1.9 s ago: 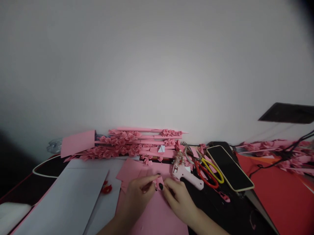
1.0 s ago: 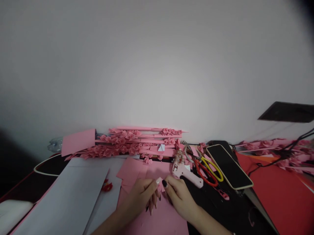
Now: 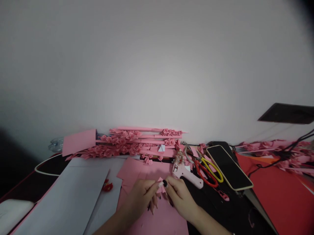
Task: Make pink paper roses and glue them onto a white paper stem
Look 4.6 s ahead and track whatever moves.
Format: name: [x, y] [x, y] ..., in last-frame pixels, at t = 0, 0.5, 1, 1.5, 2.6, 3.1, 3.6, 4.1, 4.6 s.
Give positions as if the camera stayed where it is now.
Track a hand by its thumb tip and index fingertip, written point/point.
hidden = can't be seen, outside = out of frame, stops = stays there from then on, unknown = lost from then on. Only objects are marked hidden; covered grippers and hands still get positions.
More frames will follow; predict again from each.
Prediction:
small folded pink paper piece: [160, 185] [160, 183] [162, 183] [161, 184] [163, 183] [161, 179] [161, 178] [162, 179] [162, 181]
left hand: [163, 182]/[156, 200] [166, 183]/[160, 196] [165, 182]/[162, 196] [162, 187]/[158, 200] [157, 178]/[156, 182] [156, 175]/[161, 179] unknown
right hand: [164, 182]/[168, 197] [164, 180]/[168, 195] [165, 178]/[172, 191] [167, 180]/[172, 191] [168, 188]/[162, 180] unknown

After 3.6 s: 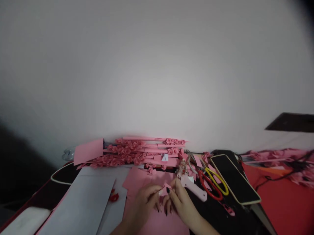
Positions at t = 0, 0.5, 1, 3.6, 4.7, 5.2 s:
small folded pink paper piece: [165, 190] [165, 190] [165, 193] [159, 187] [158, 189] [155, 185]
right hand: [168, 187]/[169, 191] [169, 188]/[170, 193] [169, 188]/[173, 195] [166, 187]/[158, 182] [166, 190]/[160, 191] [165, 200]/[156, 182]

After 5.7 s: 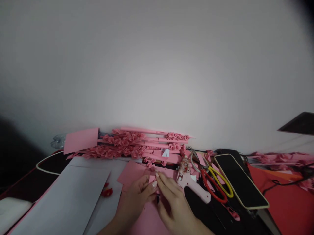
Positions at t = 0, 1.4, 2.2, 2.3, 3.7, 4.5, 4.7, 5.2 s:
small folded pink paper piece: [153, 180] [162, 187] [161, 185] [161, 185] [159, 189] [159, 191] [159, 191] [160, 189]
left hand: [160, 181]/[161, 185] [160, 188]/[162, 188] [158, 189]/[161, 180] [158, 189]/[161, 181] [157, 180]/[156, 199] [161, 185]/[157, 208] [160, 186]/[157, 208] [161, 192]/[159, 204]
right hand: [164, 204]/[155, 177] [168, 182]/[171, 196] [162, 191]/[167, 201] [162, 191]/[167, 202] [163, 187]/[167, 201] [163, 187]/[167, 201] [163, 187]/[167, 201] [163, 185]/[169, 199]

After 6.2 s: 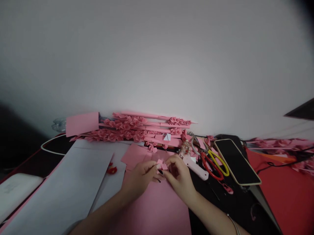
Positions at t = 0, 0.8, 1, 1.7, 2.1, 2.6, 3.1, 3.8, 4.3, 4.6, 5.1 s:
small folded pink paper piece: [162, 165] [161, 166] [160, 167] [162, 168] [163, 170] [161, 169] [162, 171] stops
left hand: [162, 165]/[159, 174] [162, 166]/[164, 170] [163, 165]/[165, 169] [164, 168]/[166, 172] [164, 171]/[166, 176] [162, 168]/[163, 172] [163, 169]/[164, 174] [163, 170]/[164, 177] [164, 170]/[164, 178] [164, 170]/[164, 176] [165, 172]/[163, 179]
right hand: [164, 169]/[165, 167] [166, 163]/[167, 169] [167, 163]/[167, 166] [167, 162]/[168, 166] [168, 163]/[169, 166] [165, 164]/[167, 166] [166, 164]/[168, 169] [167, 164]/[169, 169] [165, 165]/[168, 170] [163, 163]/[169, 173] [167, 162]/[170, 173]

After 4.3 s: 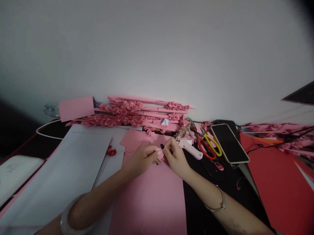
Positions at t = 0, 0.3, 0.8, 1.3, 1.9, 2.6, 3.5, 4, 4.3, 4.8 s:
small folded pink paper piece: [160, 154] [159, 153] [161, 152] [161, 150] [162, 154] [161, 152] [162, 155] [162, 155] [160, 157] [160, 160]
left hand: [162, 151]/[162, 158] [162, 151]/[162, 156] [162, 152]/[161, 158] [161, 148]/[161, 155] [164, 153]/[164, 157] [163, 151]/[161, 153] [168, 159]/[164, 156] [166, 160]/[164, 162] [164, 163]/[162, 166] [166, 164]/[160, 167]
right hand: [163, 146]/[166, 151] [161, 145]/[166, 154] [165, 144]/[168, 153] [167, 151]/[167, 152] [167, 154]/[170, 159] [167, 157]/[167, 159] [167, 155]/[170, 163] [168, 154]/[169, 160] [167, 156]/[168, 162] [167, 158]/[168, 164]

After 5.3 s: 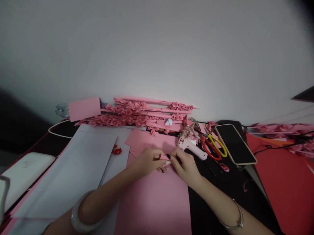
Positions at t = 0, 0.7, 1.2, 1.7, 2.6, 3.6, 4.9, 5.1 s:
small folded pink paper piece: [165, 158] [163, 155] [163, 154] [163, 154] [163, 154] [162, 154] [161, 150] [161, 150]
left hand: [170, 162]/[167, 165] [170, 158]/[165, 161] [168, 158]/[165, 161] [169, 158]/[165, 161] [169, 157]/[165, 161] [169, 156]/[165, 161] [166, 153]/[164, 154] [166, 153]/[164, 155]
right hand: [172, 156]/[172, 162] [225, 142]/[242, 134] [229, 146]/[245, 137] [235, 167]/[244, 152] [241, 158]/[257, 144] [237, 161]/[248, 144] [169, 151]/[163, 147] [170, 152]/[164, 146]

